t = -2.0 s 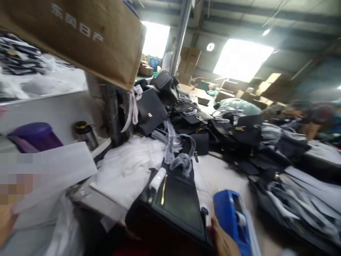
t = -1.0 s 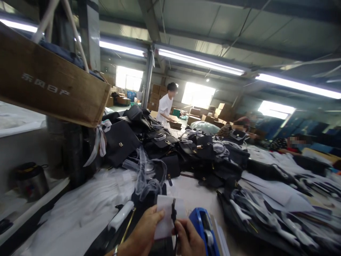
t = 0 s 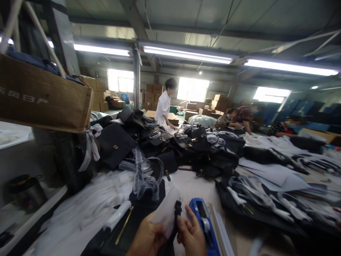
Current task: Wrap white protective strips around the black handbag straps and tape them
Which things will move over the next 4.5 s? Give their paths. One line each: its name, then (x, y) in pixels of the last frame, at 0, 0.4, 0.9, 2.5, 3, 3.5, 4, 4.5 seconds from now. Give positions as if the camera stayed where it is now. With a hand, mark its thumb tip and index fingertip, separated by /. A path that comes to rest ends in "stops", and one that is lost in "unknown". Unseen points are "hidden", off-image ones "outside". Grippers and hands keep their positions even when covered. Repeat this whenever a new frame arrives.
white protective sheet: (167, 211) (159, 219) (157, 218) (171, 209) (174, 216) (177, 219) (181, 216) (177, 220)
black handbag strap with buckle: (177, 215) (171, 218) (167, 216) (175, 214) (174, 220) stops
left hand: (169, 232)/(171, 213) (166, 205)/(174, 214) (166, 220)/(172, 214) (180, 208)/(182, 213) (180, 206)/(186, 213) (183, 206)/(189, 214) (181, 203)/(185, 218) (181, 205)/(187, 217)
right hand: (180, 218)/(181, 206) (173, 216)/(170, 213) (168, 204)/(166, 201) (180, 196)/(178, 201) (180, 198)/(180, 203) (182, 197)/(182, 203) (193, 201)/(185, 200) (184, 207)/(177, 207)

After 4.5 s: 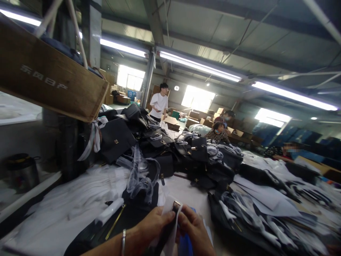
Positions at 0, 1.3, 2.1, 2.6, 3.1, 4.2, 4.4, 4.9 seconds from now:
white protective sheet: (172, 224) (175, 226) (176, 216) (177, 216) (177, 215) (186, 225) (187, 222) (182, 231)
left hand: (178, 210)/(181, 223) (179, 214)/(183, 236) (180, 213)/(184, 235) unknown
right hand: (180, 212)/(172, 211) (183, 216)/(177, 216) (181, 210)/(180, 219) unknown

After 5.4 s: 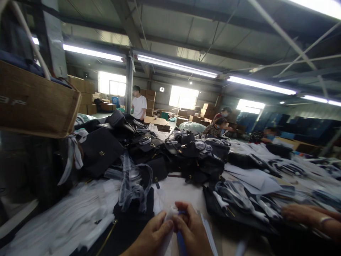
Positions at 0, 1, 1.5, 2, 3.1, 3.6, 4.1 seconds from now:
white protective sheet: (170, 219) (167, 219) (166, 229) (165, 227) (161, 227) (161, 229) (164, 226)
right hand: (176, 216)/(176, 208) (169, 214)/(169, 206) (171, 211)/(171, 209) (189, 219)/(186, 215) outside outside unknown

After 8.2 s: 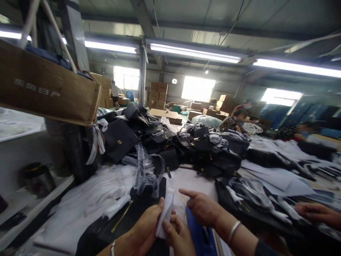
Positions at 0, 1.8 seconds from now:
white protective sheet: (166, 212) (167, 203)
left hand: (167, 197)/(176, 212) (171, 207)/(170, 223)
right hand: (190, 209)/(179, 196) (185, 192)/(179, 193)

